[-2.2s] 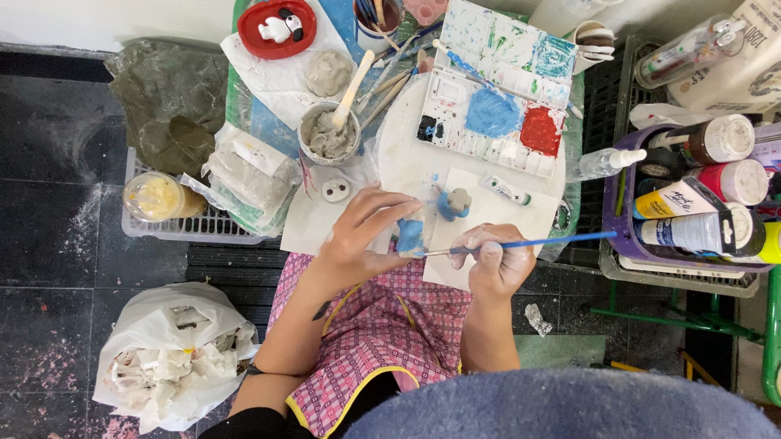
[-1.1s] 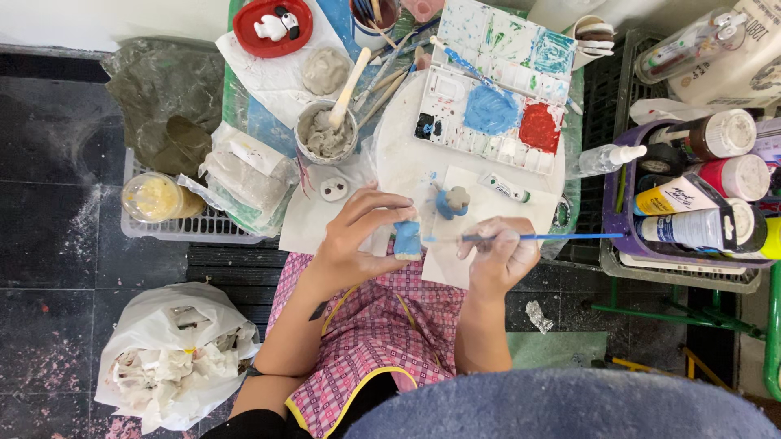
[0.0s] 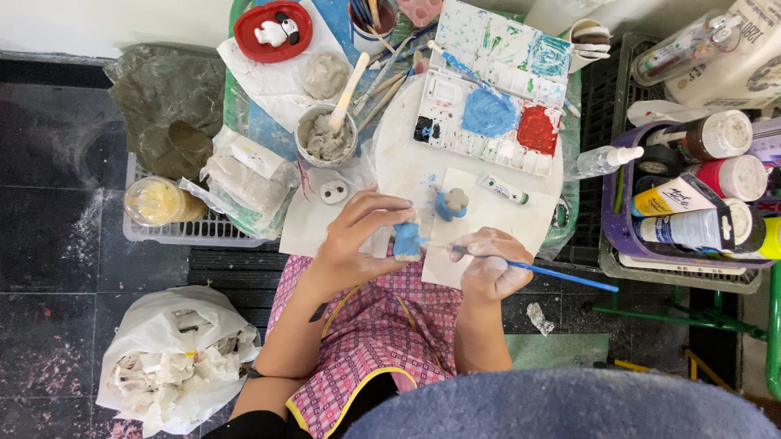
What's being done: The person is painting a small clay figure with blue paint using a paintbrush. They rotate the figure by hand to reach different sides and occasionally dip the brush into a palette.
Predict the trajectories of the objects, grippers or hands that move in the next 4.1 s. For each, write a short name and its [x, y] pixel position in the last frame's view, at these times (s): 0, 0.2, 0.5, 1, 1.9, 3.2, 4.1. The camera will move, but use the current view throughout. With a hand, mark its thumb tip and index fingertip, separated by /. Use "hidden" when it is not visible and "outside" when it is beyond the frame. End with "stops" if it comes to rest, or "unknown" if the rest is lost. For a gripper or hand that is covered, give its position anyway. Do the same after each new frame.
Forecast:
small blue-painted clay figure: [406, 239] [406, 235] [406, 234] [404, 232] [397, 235] [397, 234] [390, 231]
blue-handled paintbrush: [515, 263] [513, 260] [512, 240] [506, 245] [500, 267] [497, 278] [501, 279]
left hand: [406, 263]/[409, 216] [407, 255]/[409, 211] [407, 255]/[407, 211] [403, 247]/[404, 208] [405, 254]/[393, 208] [400, 254]/[395, 205] [404, 259]/[389, 202]
right hand: [497, 265]/[478, 245] [494, 259]/[479, 238] [508, 234]/[489, 231] [494, 239]/[477, 234] [486, 267]/[465, 248] [479, 277]/[457, 254] [483, 279]/[458, 257]

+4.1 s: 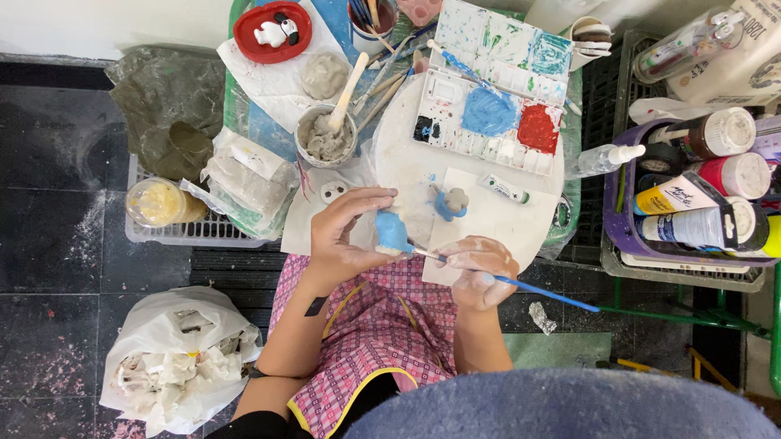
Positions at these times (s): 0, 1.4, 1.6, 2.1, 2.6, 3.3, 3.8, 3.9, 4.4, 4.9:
blue-handled paintbrush: [502, 279] [496, 246] [498, 246] [504, 252] [494, 265] [503, 252] [513, 240] [515, 245] [522, 246] [488, 260]
left hand: [404, 258]/[389, 202] [402, 242]/[402, 198] [401, 243]/[402, 199] [401, 246]/[403, 202] [400, 242]/[401, 199] [400, 241]/[401, 202] [402, 243]/[403, 205] [400, 242]/[402, 205] stops
right hand: [483, 279]/[458, 257] [463, 239]/[453, 239] [464, 233]/[454, 232] [472, 244]/[462, 234] [462, 252]/[453, 240] [475, 249]/[461, 238] [487, 237]/[471, 227] [493, 244]/[475, 231] [503, 249]/[488, 235] [445, 247]/[447, 240]

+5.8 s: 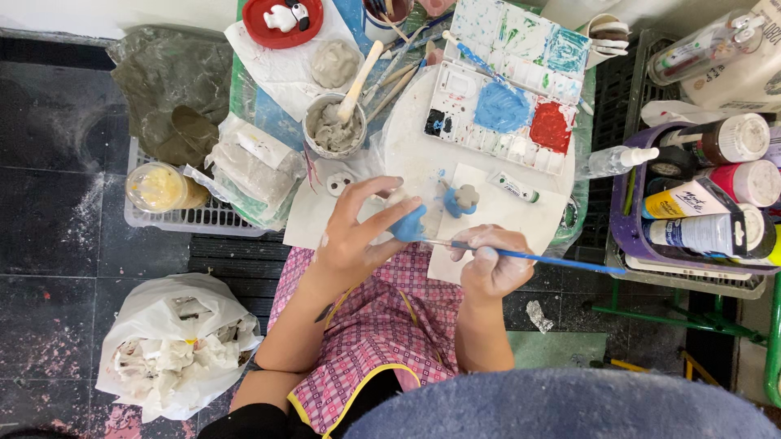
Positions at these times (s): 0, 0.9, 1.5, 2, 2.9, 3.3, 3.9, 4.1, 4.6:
blue-handled paintbrush: [516, 254] [519, 242] [507, 263] [521, 264] [505, 269] [499, 276] [499, 279] [499, 281] [509, 275]
right hand: [487, 252]/[482, 238] [489, 232]/[487, 223] [475, 247]/[468, 239] [493, 255]/[483, 238] [488, 261]/[483, 243] [479, 263]/[473, 245] [478, 263]/[469, 247] [479, 265]/[470, 250] [487, 257]/[473, 246]

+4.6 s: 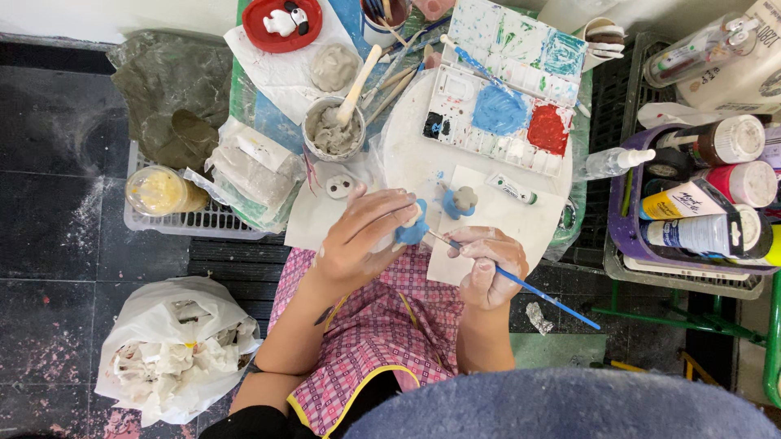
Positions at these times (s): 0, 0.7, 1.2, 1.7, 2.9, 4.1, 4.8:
blue-handled paintbrush: [508, 276] [519, 266] [505, 277] [500, 291] [522, 257] [502, 288] [505, 291]
right hand: [486, 258]/[473, 246] [497, 254]/[488, 240] [487, 265]/[480, 250] [475, 267]/[471, 256] [510, 249]/[497, 239] [481, 267]/[478, 255] [482, 267]/[477, 257]

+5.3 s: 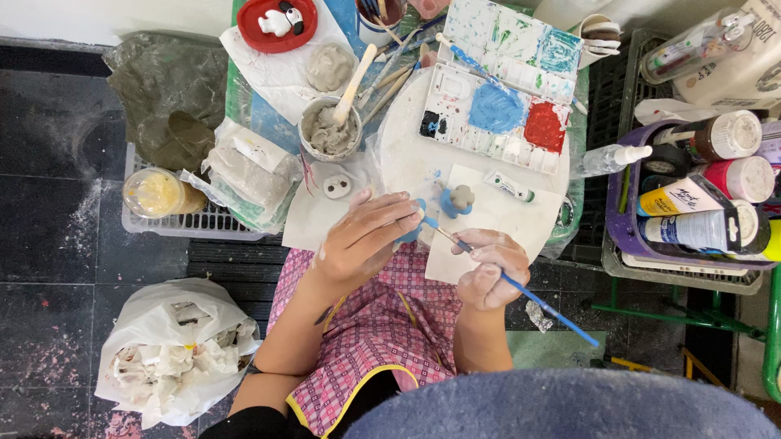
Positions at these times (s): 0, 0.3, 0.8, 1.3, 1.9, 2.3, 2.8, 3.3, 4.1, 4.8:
small blue-painted clay figure: [414, 221] [414, 224] [417, 227] [421, 226] [424, 227] stops
blue-handled paintbrush: [510, 280] [527, 263] [521, 260] [523, 260] [527, 265] [527, 268] [522, 277] [532, 279] [523, 297] [533, 284]
left hand: [390, 233]/[415, 215] [403, 244]/[412, 219] [409, 241]/[410, 227] [405, 236]/[412, 226] [406, 233]/[414, 233] [406, 234]/[414, 233] [404, 233]/[417, 232] [409, 235]/[413, 232] [407, 241]/[417, 235] [410, 245]/[418, 240]
right hand: [487, 264]/[484, 248] [513, 255]/[501, 242] [509, 257]/[492, 244] [509, 257]/[492, 246] [513, 262]/[497, 248] [514, 265]/[498, 251] [506, 269]/[494, 256] [518, 271]/[504, 257] [490, 278]/[481, 266] [506, 268]/[490, 260]

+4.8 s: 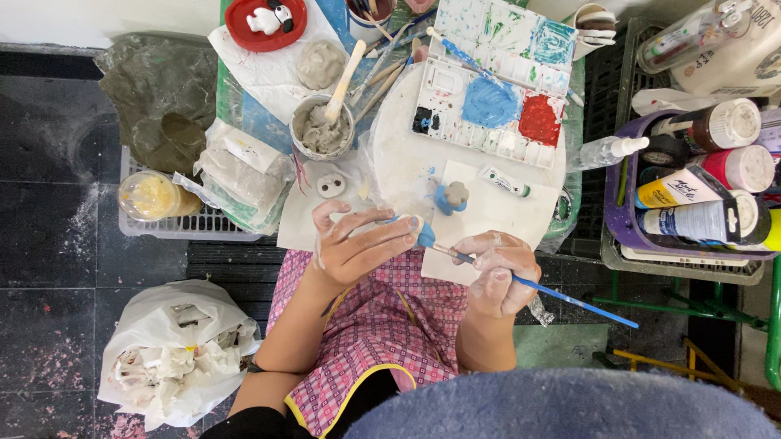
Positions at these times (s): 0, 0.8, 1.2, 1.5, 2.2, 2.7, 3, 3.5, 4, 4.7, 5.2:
small blue-painted clay figure: [421, 230] [422, 231] [422, 229] [420, 226] [373, 204] [316, 190] [321, 197] [324, 195] [338, 197] [344, 197] [352, 201]
blue-handled paintbrush: [528, 283] [535, 289] [524, 285] [515, 286] [539, 239] outside [428, 6] [600, 23] [568, 118] [556, 109] [581, 140]
left hand: [404, 245]/[412, 239] [404, 244]/[413, 238] [406, 238]/[414, 232] [398, 230]/[411, 225] [371, 224]/[362, 190] [328, 209]/[292, 176] [332, 216]/[295, 184] [335, 210]/[297, 181] [346, 216]/[312, 186] [350, 213]/[326, 185] [357, 218]/[334, 192]
right hand: [500, 267]/[486, 259] [508, 278]/[493, 264] [500, 272]/[486, 259] [492, 274]/[478, 266] [508, 208]/[505, 204] outside [421, 10]/[428, 10] [553, 20]/[557, 25] [543, 108]/[548, 109] [532, 102]/[537, 102] [549, 125]/[554, 119]

